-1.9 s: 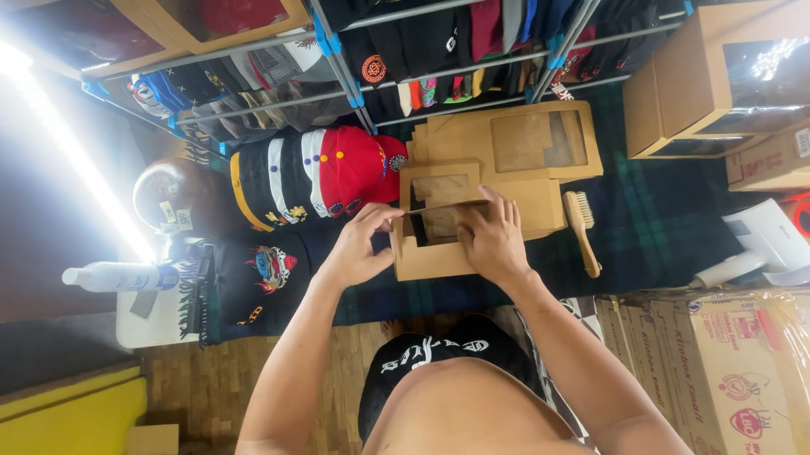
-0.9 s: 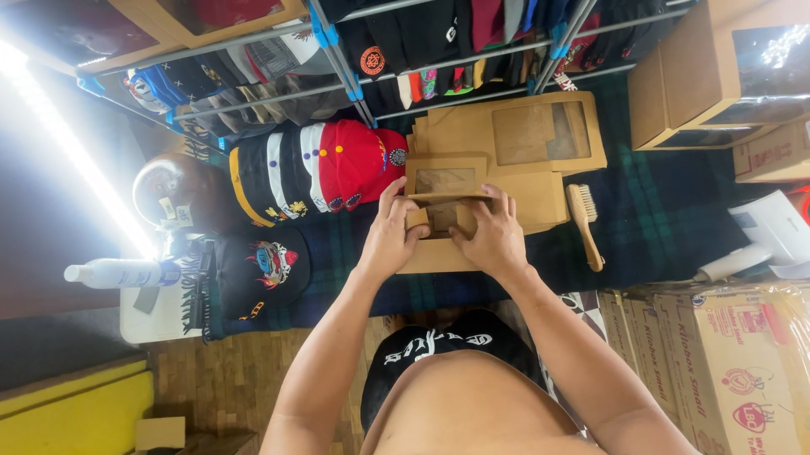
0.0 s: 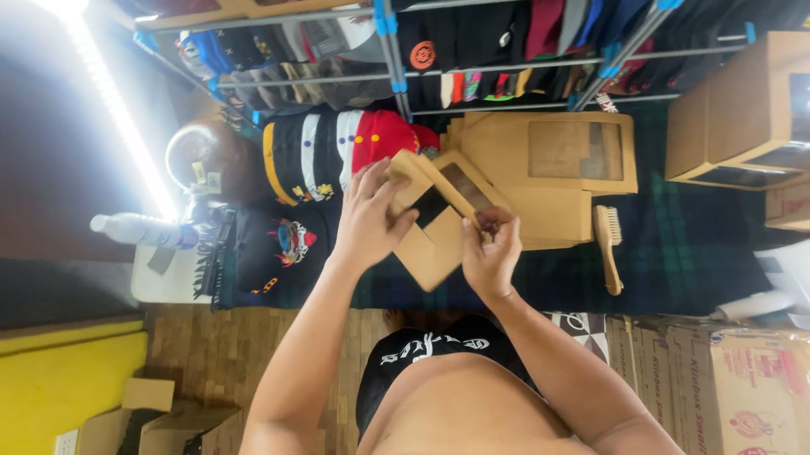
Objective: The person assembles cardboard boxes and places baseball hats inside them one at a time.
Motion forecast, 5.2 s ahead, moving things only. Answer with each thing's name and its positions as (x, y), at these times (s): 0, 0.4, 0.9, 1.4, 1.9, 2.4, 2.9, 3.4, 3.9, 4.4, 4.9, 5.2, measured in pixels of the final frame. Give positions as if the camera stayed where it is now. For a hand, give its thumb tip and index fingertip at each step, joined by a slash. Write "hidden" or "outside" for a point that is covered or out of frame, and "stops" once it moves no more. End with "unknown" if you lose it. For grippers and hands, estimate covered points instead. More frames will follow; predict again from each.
cardboard window box: (434, 221) (418, 225) (421, 226) (426, 227) (426, 226) (425, 227) (439, 224) (427, 219) (343, 236) (373, 215) (371, 210) (367, 209)
left hand: (416, 216)/(408, 187) (425, 234)/(406, 194) (420, 229)/(413, 193) (423, 228)/(415, 194) (424, 227)/(408, 189) (415, 226)/(400, 188) (458, 250)/(397, 196) (339, 221)/(339, 194) (306, 247)/(321, 241) (337, 185)/(321, 184) (319, 203)/(314, 181) (331, 200)/(318, 203)
right hand: (467, 221)/(485, 216) (422, 247)/(432, 213) (413, 207)/(407, 187) (429, 213)/(433, 189) (425, 206)/(425, 203) (420, 216)/(441, 168) (473, 242)/(494, 230) (491, 233)/(489, 233) (337, 234)/(345, 230) (435, 219)/(445, 212) (425, 227)/(435, 227) (423, 217)/(424, 219)

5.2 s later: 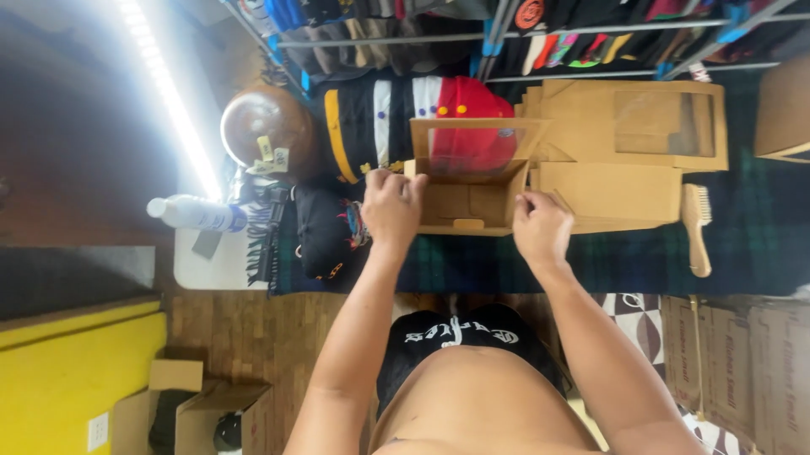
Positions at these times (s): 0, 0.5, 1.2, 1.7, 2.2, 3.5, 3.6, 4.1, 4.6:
cardboard window box: (468, 190) (470, 179) (468, 177) (475, 159) (471, 201) (468, 191) (468, 191) (472, 181) (475, 180)
black cap with embroidered mask: (329, 233) (329, 233) (338, 232) (367, 237) (464, 155) (460, 204) (472, 196) stops
left hand: (421, 178)/(406, 182) (385, 201)/(368, 186) (336, 232)/(303, 234) (323, 228)/(331, 191) (429, 202)/(424, 180) (429, 214)/(411, 182) (419, 204)/(396, 180) (428, 197)/(433, 155) (441, 203)/(436, 190)
right hand: (519, 197)/(521, 198) (529, 194)/(539, 191) (520, 206)/(539, 189) (454, 260)/(465, 237) (534, 193)/(528, 191) (486, 188)/(490, 193) (522, 184)/(544, 171) (505, 188)/(516, 189) (525, 172)/(564, 130)

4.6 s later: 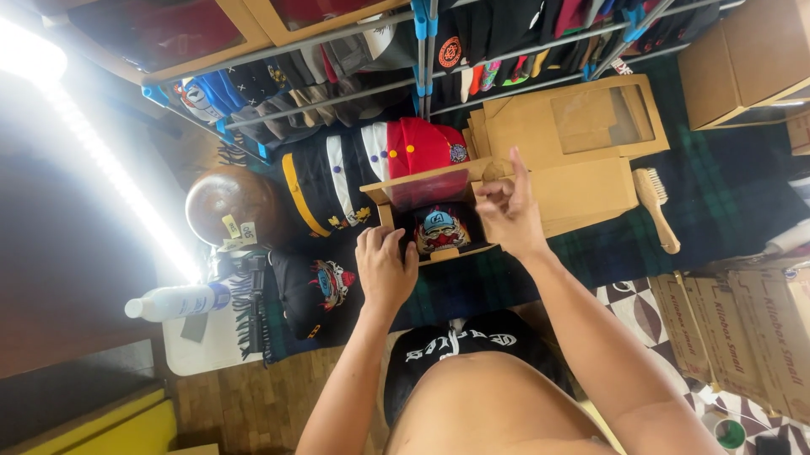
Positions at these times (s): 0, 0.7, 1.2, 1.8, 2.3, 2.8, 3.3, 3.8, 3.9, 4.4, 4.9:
cardboard window box: (435, 217) (439, 224) (441, 226) (442, 223) (443, 223) (441, 224) (444, 221) (546, 228) (617, 214) (752, 174) (758, 173)
black cap with embroidered mask: (438, 230) (438, 230) (438, 230) (438, 230) (438, 230) (438, 230) (449, 222) (556, 222) (628, 208) (772, 174) (780, 178)
white handheld steamer: (795, 221) (795, 221) (795, 221) (795, 221) (795, 221) (795, 221) (795, 221) (795, 221) (795, 221) (795, 221) outside
left hand: (411, 243)/(403, 232) (443, 267)/(376, 236) (412, 265)/(410, 252) (450, 267)/(454, 262) (454, 264)/(455, 262) (453, 259)/(436, 264) (405, 259)/(387, 241) (522, 283)/(523, 262) (585, 264)/(567, 216) (748, 217)/(752, 175) (784, 227)/(774, 171)
right hand: (478, 203)/(505, 155) (481, 234)/(478, 215) (495, 243)/(485, 235) (492, 252)/(486, 237) (492, 250)/(487, 237) (493, 250)/(487, 238) (489, 242)/(510, 217) (635, 244)/(645, 257) (717, 240)/(712, 243) outside outside

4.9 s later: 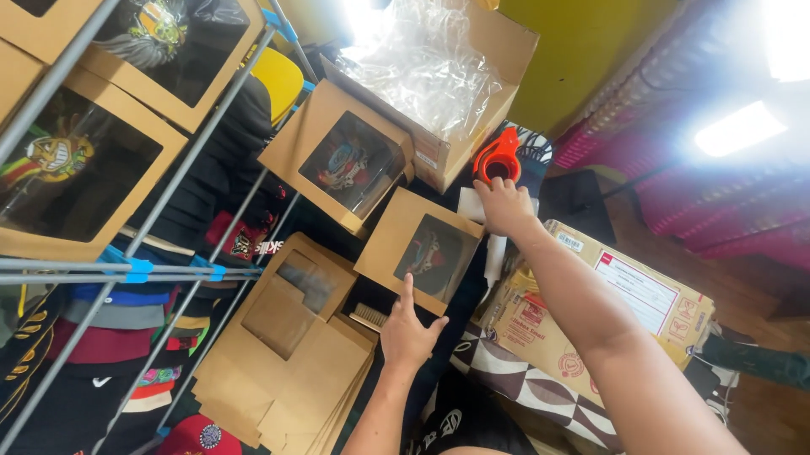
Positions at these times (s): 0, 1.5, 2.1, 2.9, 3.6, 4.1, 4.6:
cardboard window box: (420, 250) (436, 219) stops
black cap with embroidered mask: (428, 254) (432, 237) stops
white handheld steamer: (494, 217) (499, 202) (500, 199) (511, 199) (516, 197) (509, 198) (562, 188)
left hand: (446, 320)/(406, 274) (410, 394)/(388, 357) outside/(380, 446) outside outside outside outside
right hand: (488, 222)/(483, 186) (497, 210)/(513, 187) (497, 212)/(513, 189) (511, 194)/(538, 178) (496, 235)/(514, 225) (490, 229)/(510, 217) (520, 245)/(559, 219)

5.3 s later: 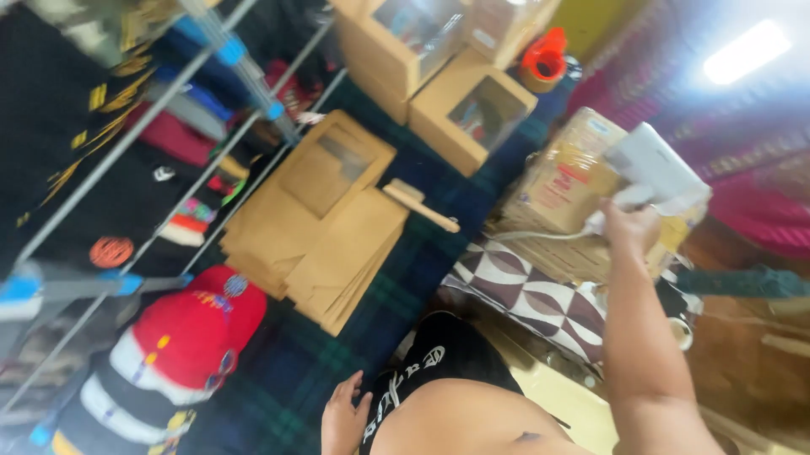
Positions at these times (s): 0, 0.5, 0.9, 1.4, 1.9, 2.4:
black cap with embroidered mask: outside outside outside (270, 441) outside (243, 442)
white handheld steamer: (653, 174) hidden hidden hidden (636, 217) (636, 217)
left hand: (367, 394)/(362, 372) outside outside outside (260, 428)/(237, 418) (330, 289)/(295, 300)
right hand: (603, 196)/(629, 205) (465, 232)/(494, 222) (309, 368)/(305, 346) (284, 412)/(288, 381) (357, 229)/(371, 195) (372, 211)/(378, 200)

